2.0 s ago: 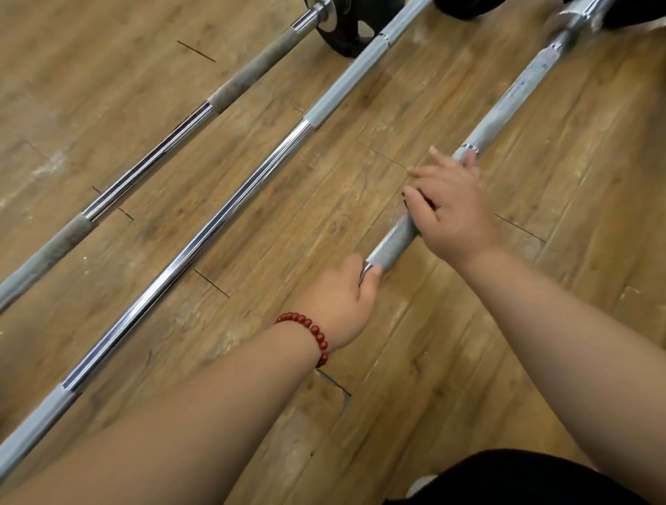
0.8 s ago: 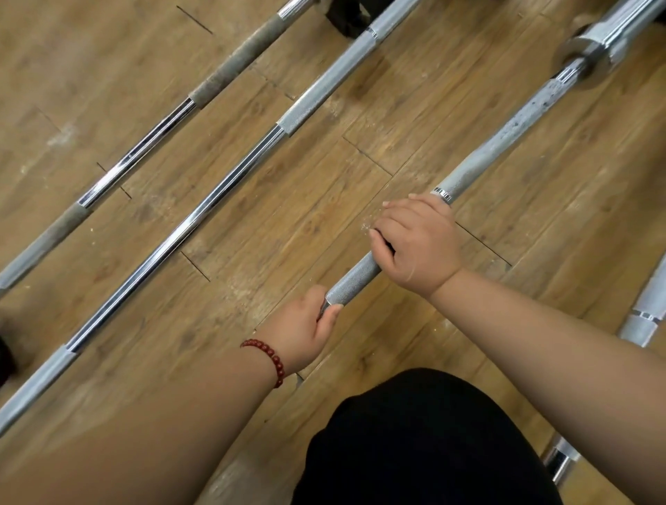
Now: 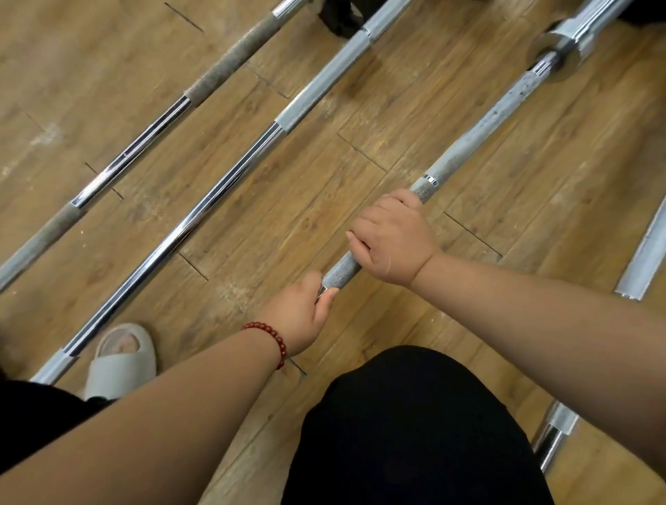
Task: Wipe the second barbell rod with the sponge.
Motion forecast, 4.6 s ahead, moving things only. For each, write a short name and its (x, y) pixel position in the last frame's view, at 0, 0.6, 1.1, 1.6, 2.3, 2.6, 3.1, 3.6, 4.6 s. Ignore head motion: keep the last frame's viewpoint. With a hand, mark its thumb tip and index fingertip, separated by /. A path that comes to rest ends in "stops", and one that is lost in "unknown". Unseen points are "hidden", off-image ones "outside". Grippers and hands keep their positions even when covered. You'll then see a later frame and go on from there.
gray and yellow sponge with black loop: (382, 225) (360, 224) (388, 242) (355, 285) (365, 236) (378, 223) (383, 226) (387, 186) (365, 197)
left hand: (334, 287)/(320, 295) (329, 275)/(309, 288) (336, 299)/(324, 305) (338, 303)/(321, 307) (342, 300)/(330, 305) (340, 300)/(326, 304) (336, 300)/(329, 297) (338, 187)/(361, 162) (369, 202)/(375, 212)
right hand: (352, 222)/(367, 234) (346, 212)/(351, 199) (385, 233)/(415, 222) (391, 247)/(354, 260) (357, 231)/(380, 199) (361, 216)/(376, 229) (323, 252)/(349, 264) (428, 126)/(389, 146) (377, 225)/(391, 216)

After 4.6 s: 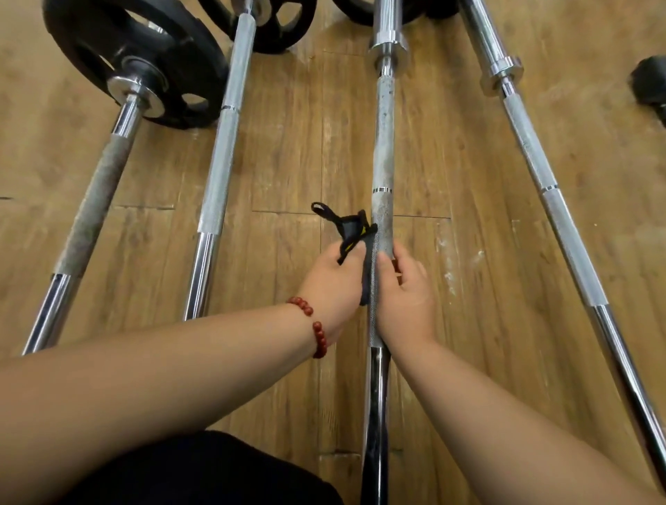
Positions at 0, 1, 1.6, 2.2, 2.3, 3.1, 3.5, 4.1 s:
gray and yellow sponge with black loop: (357, 237) (367, 188) (362, 236) (377, 199) (398, 177) (408, 177) (403, 175) (415, 141)
left hand: (363, 238)/(377, 243) (371, 182)/(378, 193) (380, 237)/(382, 248) (365, 136)/(369, 166) (346, 127)/(353, 153) (385, 194)/(389, 227) (383, 196)/(387, 228) (393, 187)/(382, 225)
right hand: (383, 253)/(381, 239) (385, 253)/(390, 235) (386, 254)/(391, 235) (373, 187)/(375, 178) (398, 162)/(402, 154) (400, 172)/(389, 165) (401, 174)/(393, 162) (410, 148)/(405, 134)

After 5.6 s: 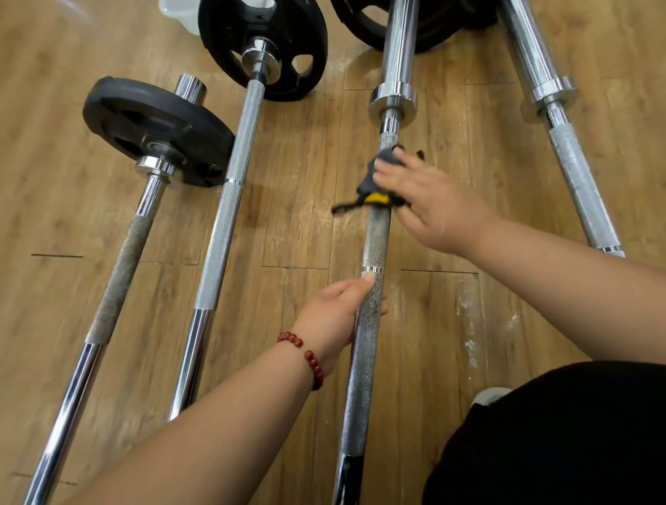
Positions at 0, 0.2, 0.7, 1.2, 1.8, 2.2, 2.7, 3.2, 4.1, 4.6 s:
gray and yellow sponge with black loop: (381, 182) (373, 211) (380, 168) (381, 175) (379, 172) (385, 156) (379, 139) (398, 130) (396, 177) (393, 181)
left hand: (372, 274)/(379, 290) (373, 278)/(382, 292) (375, 276)/(384, 292) (385, 249)/(368, 246) (383, 238)/(378, 232) (383, 234)/(384, 220) (386, 222)/(372, 223) (387, 204)/(377, 212) (386, 202)/(377, 206) (387, 206)/(370, 222)
right hand: (396, 204)/(378, 178) (379, 247)/(360, 219) (384, 187)/(372, 171) (370, 207)/(360, 175) (370, 198)/(354, 185) (379, 191)/(358, 178) (391, 156)/(366, 142) (380, 147)/(362, 122) (392, 127)/(375, 156) (391, 148)/(371, 161)

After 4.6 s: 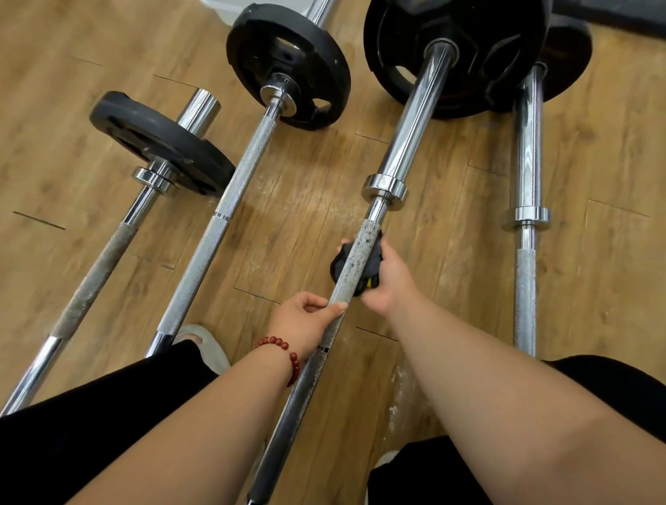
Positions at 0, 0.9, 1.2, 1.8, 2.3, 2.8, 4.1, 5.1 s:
gray and yellow sponge with black loop: (363, 267) (353, 309) (369, 268) (405, 187) (396, 172) (385, 181) (399, 205) (390, 218)
left hand: (347, 298)/(331, 303) (345, 300)/(328, 293) (345, 298)/(332, 296) (355, 259)/(350, 259) (364, 230)/(366, 243) (367, 231)/(367, 244) (367, 232)/(372, 247) (367, 233)/(373, 245)
right hand: (371, 234)/(349, 245) (355, 262)/(330, 286) (360, 248)/(359, 254) (397, 202)/(387, 156) (369, 200)/(351, 161) (385, 218)/(361, 191) (406, 193)/(391, 197) (428, 170)/(376, 189)

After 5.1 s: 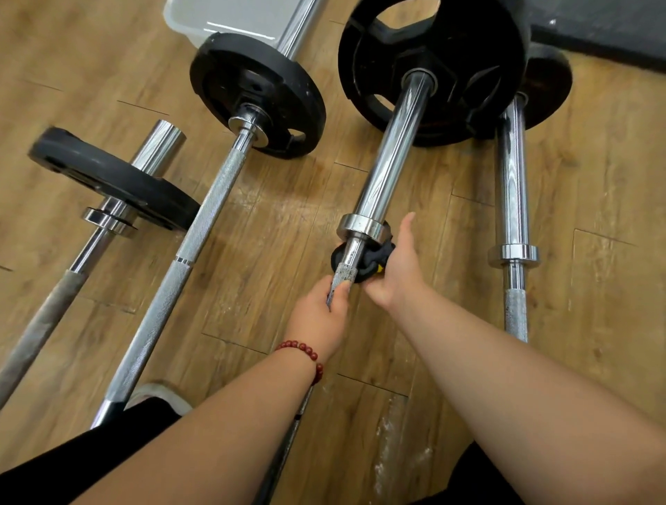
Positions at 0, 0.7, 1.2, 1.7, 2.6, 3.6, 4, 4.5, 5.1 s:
gray and yellow sponge with black loop: (369, 260) (387, 200) (398, 180) (378, 175) (373, 164) (388, 138) (382, 140) (377, 147) hidden
left hand: (344, 280)/(351, 294) (345, 280)/(351, 295) (341, 278)/(345, 300) (363, 210)/(353, 215) (374, 213)/(358, 226) (376, 225)/(358, 215) (379, 228)/(365, 228) (375, 210)/(366, 213) (377, 209)/(368, 210)
right hand: (408, 210)/(354, 228) (379, 196)/(386, 174) (348, 189)/(335, 181) (353, 185)/(339, 179) (360, 179)/(354, 152) (379, 148)/(371, 144) (377, 147)/(370, 140) (373, 155)/(365, 142) (396, 101)/(394, 83)

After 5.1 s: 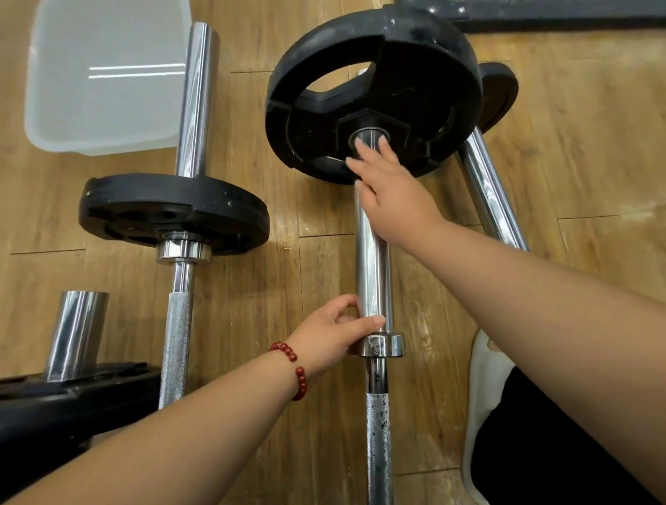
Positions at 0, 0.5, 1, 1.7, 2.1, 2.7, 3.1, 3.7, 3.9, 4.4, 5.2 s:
gray and yellow sponge with black loop: hidden hidden (390, 207) (397, 240) (352, 227) (345, 196) (339, 184) (334, 208) (339, 177) (350, 262) (373, 275)
left hand: (388, 321)/(366, 301) (388, 318)/(360, 292) (380, 319)/(372, 303) (381, 317)/(367, 297) (353, 222)/(364, 213) (351, 192)/(361, 190) (345, 181)/(359, 186) (335, 193)/(347, 199) (335, 177)/(336, 167) (354, 249)/(361, 255) (384, 296)/(379, 250)
right hand: (358, 181)/(346, 157) (366, 174)/(357, 149) (389, 171)/(381, 166) (391, 220)/(384, 192) (363, 188)/(346, 183) (358, 240)/(387, 199) (353, 240)/(381, 197) (350, 243)/(378, 199) (350, 241)/(375, 200) (357, 317)/(392, 230) (421, 295)/(391, 237)

